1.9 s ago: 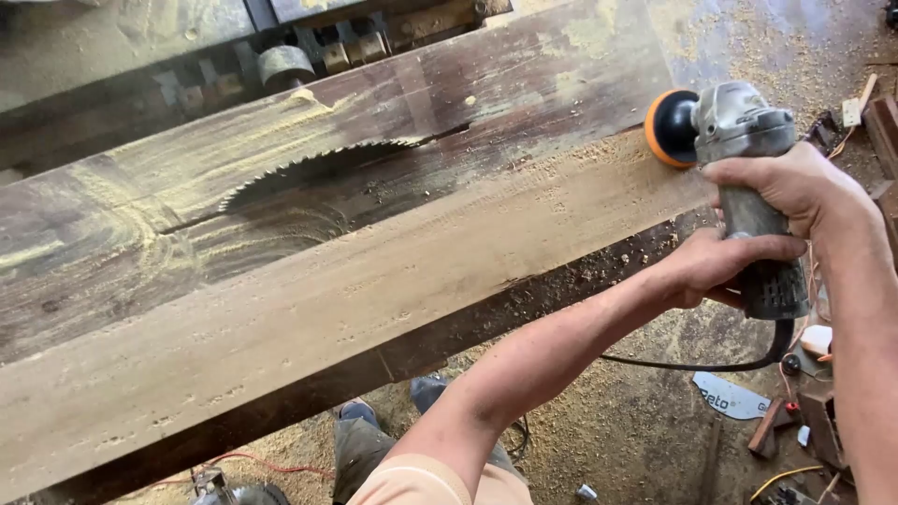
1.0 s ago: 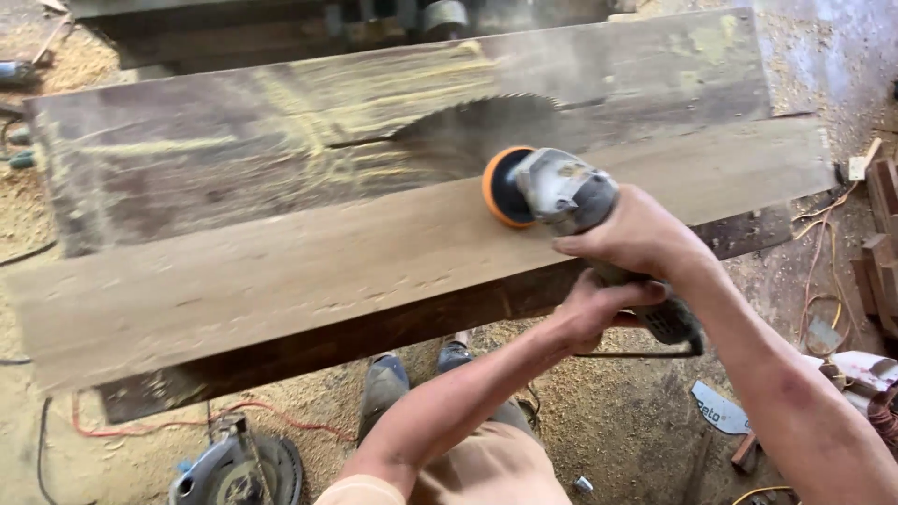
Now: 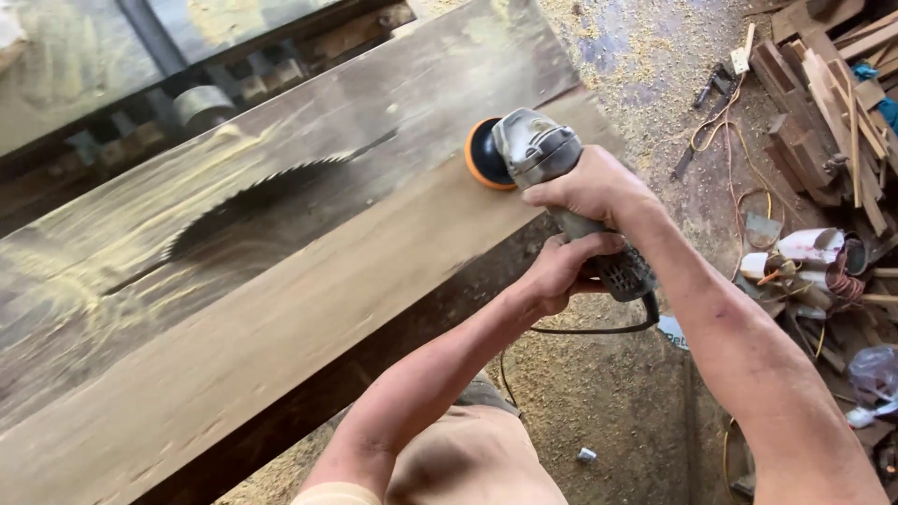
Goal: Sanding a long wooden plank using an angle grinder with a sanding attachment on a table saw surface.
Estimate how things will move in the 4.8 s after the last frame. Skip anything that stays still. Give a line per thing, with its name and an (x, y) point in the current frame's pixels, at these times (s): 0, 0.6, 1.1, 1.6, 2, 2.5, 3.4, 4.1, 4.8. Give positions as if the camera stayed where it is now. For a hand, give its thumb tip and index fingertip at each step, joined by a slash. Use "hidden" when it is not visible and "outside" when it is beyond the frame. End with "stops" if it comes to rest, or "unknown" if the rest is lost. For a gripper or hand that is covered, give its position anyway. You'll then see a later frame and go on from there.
grey angle grinder with orange sanding pad: (558, 180) (633, 132) (667, 160) (626, 206) (531, 267) (388, 334) (673, 157) (526, 181) (266, 335)
left hand: (625, 240)/(616, 241) (702, 188)/(689, 191) (725, 222)/(725, 221) (683, 271)/(687, 260) (603, 333)/(607, 309) (497, 385)/(498, 357) (720, 212)/(720, 216) (605, 233)/(608, 224) (408, 349)/(402, 329)
right hand: (527, 201)/(545, 192) (597, 159)/(615, 148) (642, 180)/(648, 176) (597, 225)/(603, 218) (492, 302)/(512, 280) (358, 386)/(389, 332) (640, 172)/(649, 166) (490, 222)/(506, 196) (237, 406)/(264, 346)

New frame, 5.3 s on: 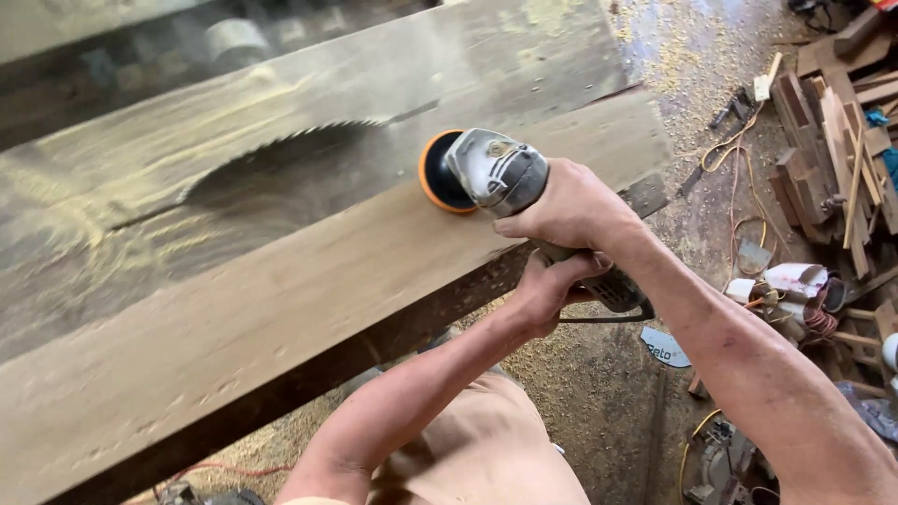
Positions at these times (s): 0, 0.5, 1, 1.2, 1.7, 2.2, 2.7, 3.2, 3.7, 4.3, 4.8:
grey angle grinder with orange sanding pad: (526, 199) (653, 148) (704, 133) (705, 136) (668, 156) (555, 198) (499, 219) (683, 166) (726, 179) (607, 246) (433, 326)
left hand: (612, 256)/(605, 253) (727, 202)/(708, 206) (763, 198)/(739, 205) (765, 202)/(740, 210) (732, 221)/(713, 222) (631, 266)/(623, 261) (596, 282)/(596, 274) (740, 238)/(723, 241) (766, 250)/(759, 251) (664, 328)/(658, 308) (517, 401)/(526, 359)
right hand: (496, 233)/(518, 205) (609, 171)/(627, 159) (675, 148)/(691, 140) (672, 148)/(689, 143) (625, 171)/(643, 160) (523, 225)/(544, 208) (470, 252)/(494, 227) (646, 178)/(663, 176) (697, 187)/(697, 184) (560, 257)/(585, 248) (376, 381)/(413, 336)

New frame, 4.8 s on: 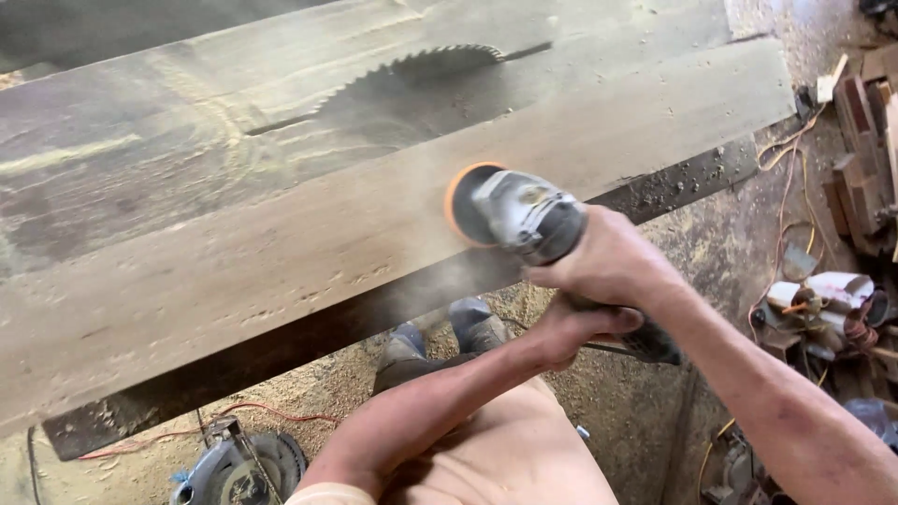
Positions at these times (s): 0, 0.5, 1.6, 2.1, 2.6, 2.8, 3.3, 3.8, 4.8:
grey angle grinder with orange sanding pad: (558, 244) (574, 245) (709, 209) (753, 189) (807, 162) (828, 142) (847, 112) (811, 99) (606, 156)
left hand: (638, 321)/(638, 290) (657, 314)/(658, 297) (775, 279)/(761, 276) (809, 261)/(787, 263) (874, 223)/(834, 235) (874, 207)/(854, 214) outside/(881, 184) (867, 163)/(841, 169) (694, 217)/(681, 211)
right hand: (515, 282)/(543, 250) (536, 278)/(563, 244) (668, 219)/(687, 206) (718, 196)/(734, 191) (769, 167)/(783, 169) (790, 144)/(793, 146) (811, 116)/(807, 118) (773, 110)/(774, 110) (574, 176)/(594, 161)

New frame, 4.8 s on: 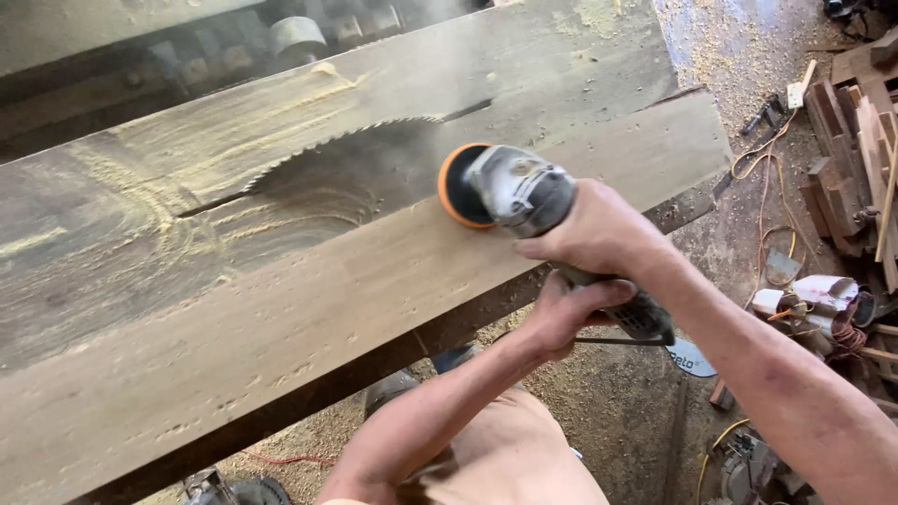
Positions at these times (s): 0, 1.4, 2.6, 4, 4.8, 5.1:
grey angle grinder with orange sanding pad: (547, 224) (765, 158) (624, 230) (700, 164) (769, 172) (726, 207)
left hand: (637, 286)/(630, 272) (823, 224)/(793, 229) (690, 304)/(683, 293) (771, 229)/(753, 231) (815, 240)/(802, 243) (774, 282)/(768, 273)
right hand: (511, 253)/(534, 231) (726, 164)/(746, 162) (578, 247)/(598, 234) (661, 180)/(679, 171) (733, 179)/(738, 178) (692, 217)/(698, 214)

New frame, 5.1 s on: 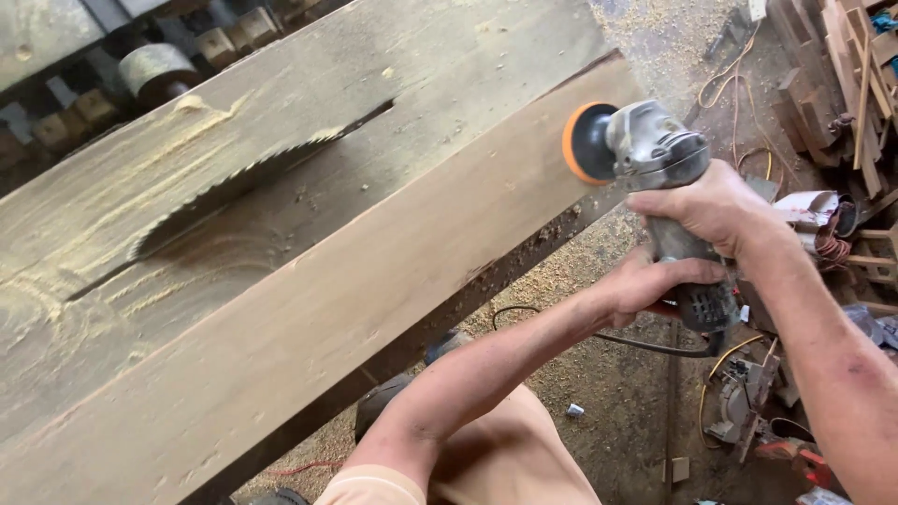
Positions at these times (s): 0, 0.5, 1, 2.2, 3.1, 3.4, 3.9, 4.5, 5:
grey angle grinder with orange sanding pad: (666, 189) (527, 294) (689, 195) (454, 343) (380, 411) (455, 352) (509, 311) (307, 469) outside
left hand: (721, 273)/(719, 254) (607, 359)/(609, 335) (742, 273)/(728, 259) (527, 426)/(541, 394) outside/(480, 437) (512, 450)/(539, 402) (547, 424)/(577, 362) outside outside
right hand: (632, 206)/(641, 197) (488, 334)/(514, 296) (645, 206)/(671, 204) (410, 384)/(419, 354) (338, 449)/(370, 409) (420, 384)/(433, 356) (478, 326)/(494, 302) outside/(289, 473) outside

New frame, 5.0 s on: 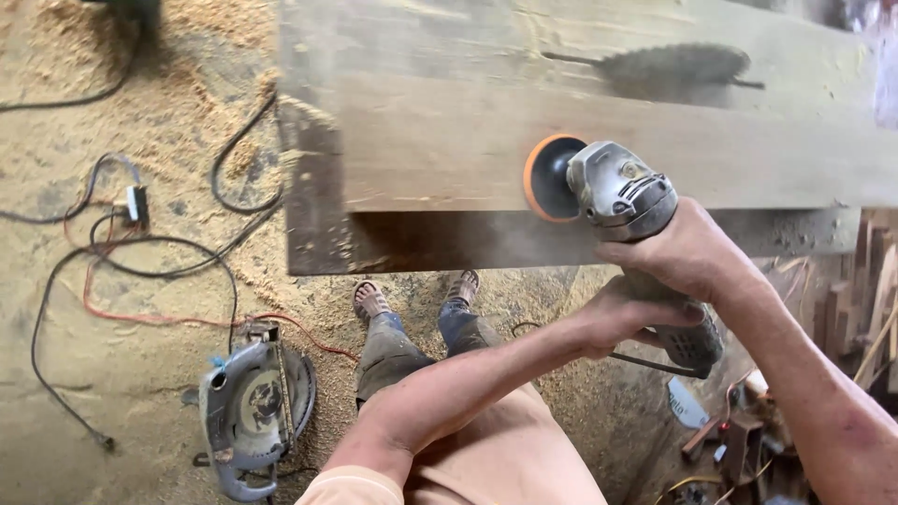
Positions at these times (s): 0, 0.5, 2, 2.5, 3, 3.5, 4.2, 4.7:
grey angle grinder with orange sanding pad: (638, 236) (517, 210) (800, 231) (823, 182) (703, 176) (530, 156) (586, 168) (773, 183)
left hand: (693, 317)/(700, 302) (598, 291)/(603, 257) (843, 307)/(832, 307) (882, 248)/(850, 251) (751, 258)/(743, 252) (598, 244)/(604, 231) (657, 252)/(644, 249) (829, 263)/(797, 263)
right hand: (603, 254)/(611, 239) (469, 242)/(491, 216) (764, 241)/(766, 233) (780, 194)/(790, 179) (660, 191)/(671, 181) (484, 183)/(494, 162) (542, 184)/(570, 172) (736, 188)/(752, 186)

